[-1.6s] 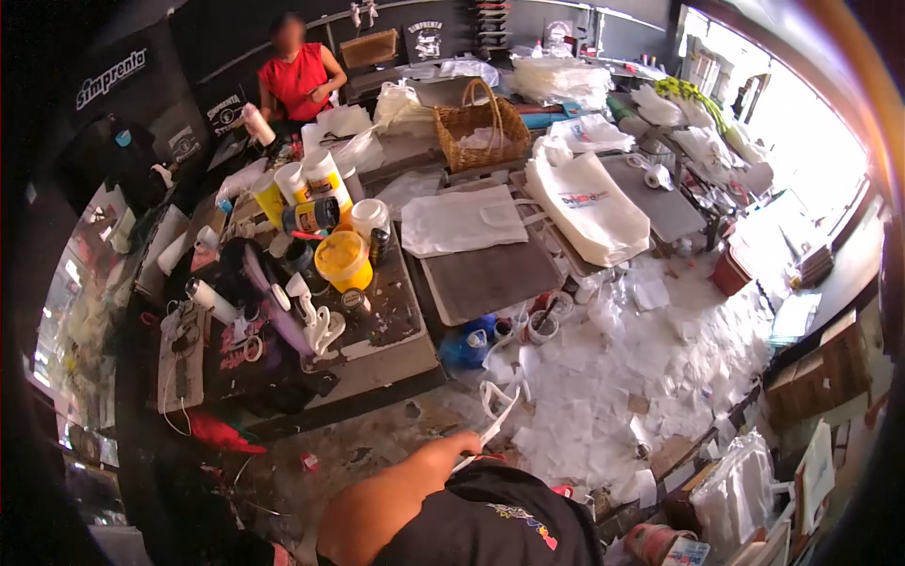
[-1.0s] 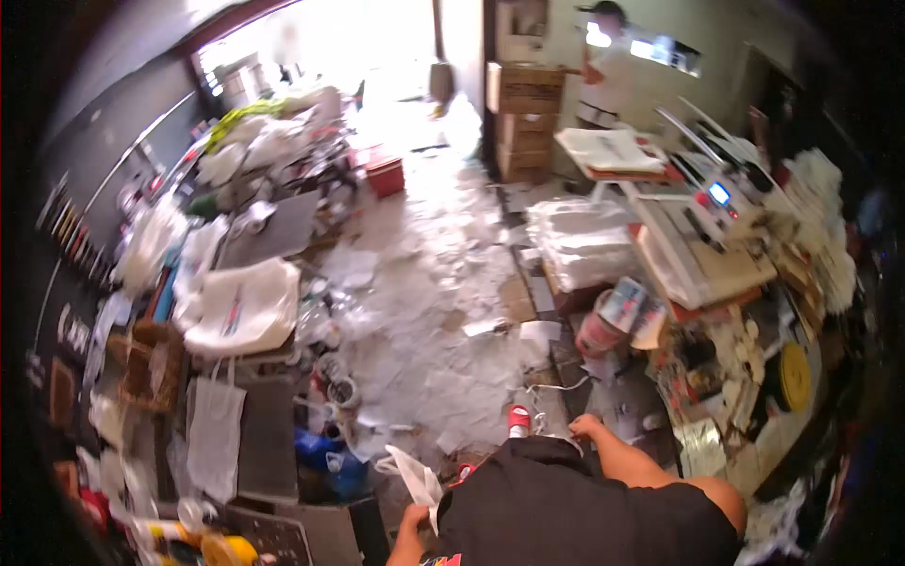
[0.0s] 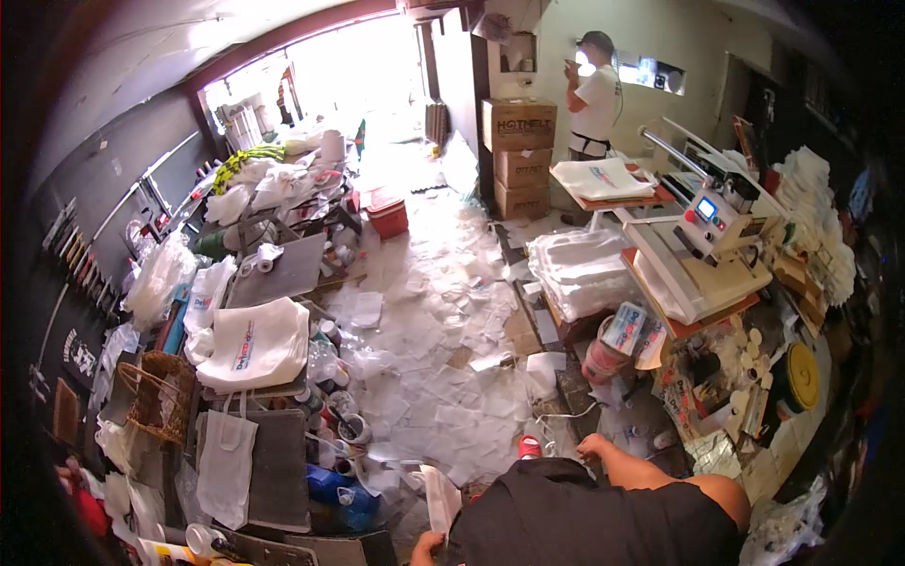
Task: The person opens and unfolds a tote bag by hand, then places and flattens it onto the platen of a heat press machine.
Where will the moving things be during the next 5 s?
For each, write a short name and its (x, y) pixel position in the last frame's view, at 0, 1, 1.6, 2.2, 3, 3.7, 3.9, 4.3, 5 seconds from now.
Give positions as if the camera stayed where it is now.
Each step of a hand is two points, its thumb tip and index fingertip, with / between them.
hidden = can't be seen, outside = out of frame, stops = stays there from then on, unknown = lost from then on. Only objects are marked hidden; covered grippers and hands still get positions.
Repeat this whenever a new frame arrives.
plain white tote bag: (440, 498) (423, 505) (376, 425) (419, 556) (449, 396) (466, 420) (454, 421) (472, 402) (469, 415)
left hand: (445, 530)/(443, 536) (434, 511)/(425, 513) (409, 471)/(402, 458) (420, 523)/(408, 516) (432, 445)/(428, 439) (383, 454)/(390, 453) (359, 472)/(371, 460) (372, 411)/(365, 400) (360, 466)/(370, 456)
right hand: (579, 451)/(579, 455) (575, 454)/(574, 457) (566, 424)/(569, 427) (603, 479)/(604, 482) (513, 366)/(489, 387) (535, 348)/(536, 327) (549, 339)/(553, 321) (555, 349)/(561, 338) (544, 389)/(532, 376)

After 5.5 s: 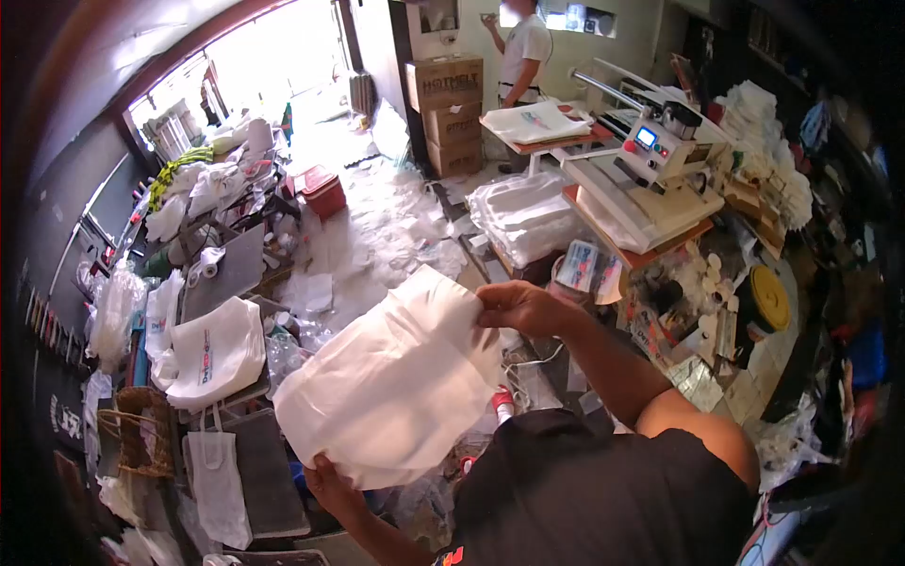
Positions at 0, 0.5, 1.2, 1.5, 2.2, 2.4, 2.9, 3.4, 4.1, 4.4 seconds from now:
plain white tote bag: (392, 382) (422, 365) (467, 218) (470, 195) (390, 176) (355, 168) (349, 155) (394, 115) (371, 123) (350, 142)
left hand: (321, 460)/(319, 446) (316, 424)/(315, 420) (395, 254)/(389, 254) (413, 227)/(408, 222) (329, 201)/(328, 198) (303, 201)/(302, 199) (301, 190)/(299, 188) (348, 134)/(347, 131) (327, 144)/(327, 143) (305, 161)/(305, 161)
right hand: (480, 319)/(467, 315) (481, 300)/(469, 287) (542, 196)/(530, 207) (538, 188)/(530, 188) (451, 160)/(450, 156) (413, 150)/(413, 146) (395, 136)/(395, 135) (434, 108)/(434, 108) (417, 114)/(417, 115) (399, 127)/(400, 128)

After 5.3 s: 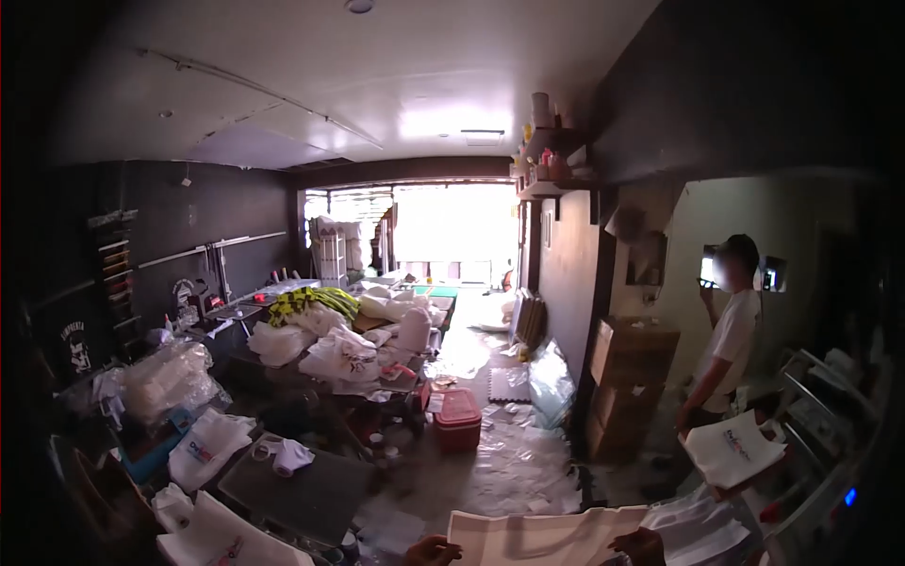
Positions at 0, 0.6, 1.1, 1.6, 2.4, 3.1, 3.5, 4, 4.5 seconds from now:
plain white tote bag: (540, 541) (542, 549) (549, 544) (534, 535) (535, 519) (547, 525) (552, 532) (534, 543) (525, 550)
left hand: (455, 551)/(453, 546) (459, 563)/(453, 555) (467, 554)/(461, 548) (447, 545)/(444, 539) (460, 508)/(458, 502) (467, 510)/(471, 498) (471, 531)/(477, 519) (461, 540)/(461, 536) (451, 546)/(452, 542)
right hand: (617, 543)/(615, 542) (614, 549)/(612, 546) (633, 548)/(633, 541) (618, 548)/(619, 544) (626, 503)/(628, 504) (636, 514)/(634, 503) (638, 522)/(632, 516) (610, 535)/(611, 531) (600, 539)/(600, 536)

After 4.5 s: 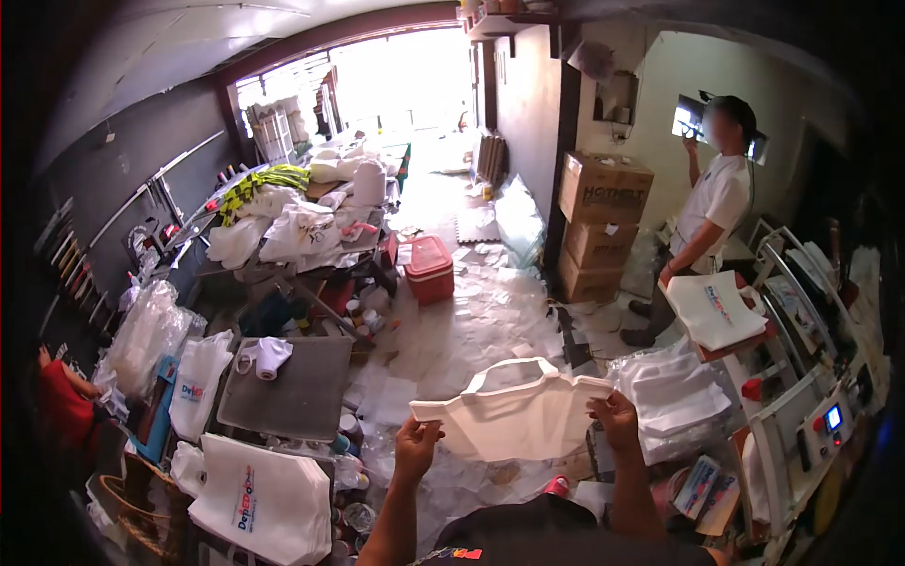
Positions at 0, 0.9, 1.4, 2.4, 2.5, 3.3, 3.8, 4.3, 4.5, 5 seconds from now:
plain white tote bag: (515, 417) (516, 420) (518, 416) (524, 410) (522, 409) (529, 403) (532, 405) stops
left hand: (436, 423)/(436, 416) (443, 424)/(444, 420) (447, 422)/(447, 417) (447, 419)/(445, 412) (447, 418)/(445, 412) (451, 415)/(450, 409) stops

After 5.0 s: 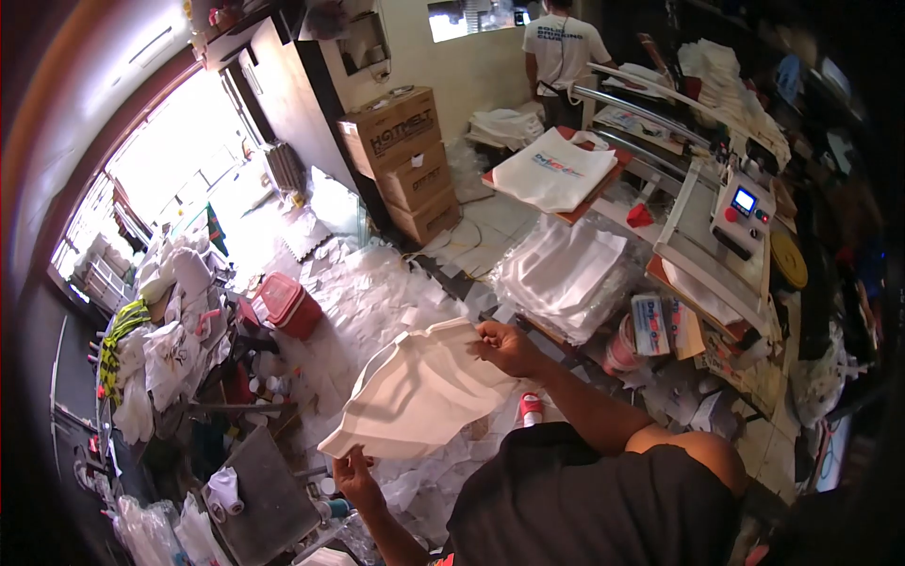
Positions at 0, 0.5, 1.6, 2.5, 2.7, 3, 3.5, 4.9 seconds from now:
plain white tote bag: (419, 392) (420, 392) (420, 395) (419, 393) (418, 393) (417, 394) (417, 393) (404, 408)

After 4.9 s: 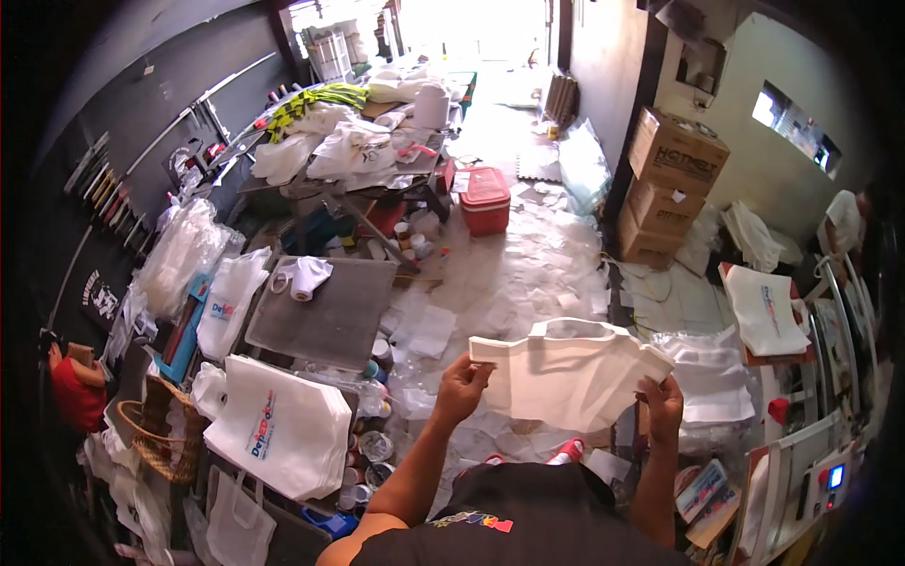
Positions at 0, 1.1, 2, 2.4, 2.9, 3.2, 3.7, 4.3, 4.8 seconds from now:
plain white tote bag: (568, 379) (693, 288) (655, 173) (613, 173) (716, 230) (757, 290) (800, 265) (773, 307) (774, 306)
left hand: (491, 366)/(494, 361) (614, 245)/(609, 237) (590, 142)/(594, 133) (553, 133)/(559, 136) (661, 165)/(668, 167) (727, 209)/(733, 214) (781, 190)/(787, 191) (776, 273)/(779, 271) (767, 274)/(772, 273)
right hand: (648, 381)/(648, 373) (748, 300)/(749, 287) (737, 195)/(735, 189) (702, 175)/(702, 178) (784, 253)/(786, 253) (796, 348)/(795, 349) (828, 339)/(830, 343) (789, 341)/(795, 344) (786, 338)/(793, 340)

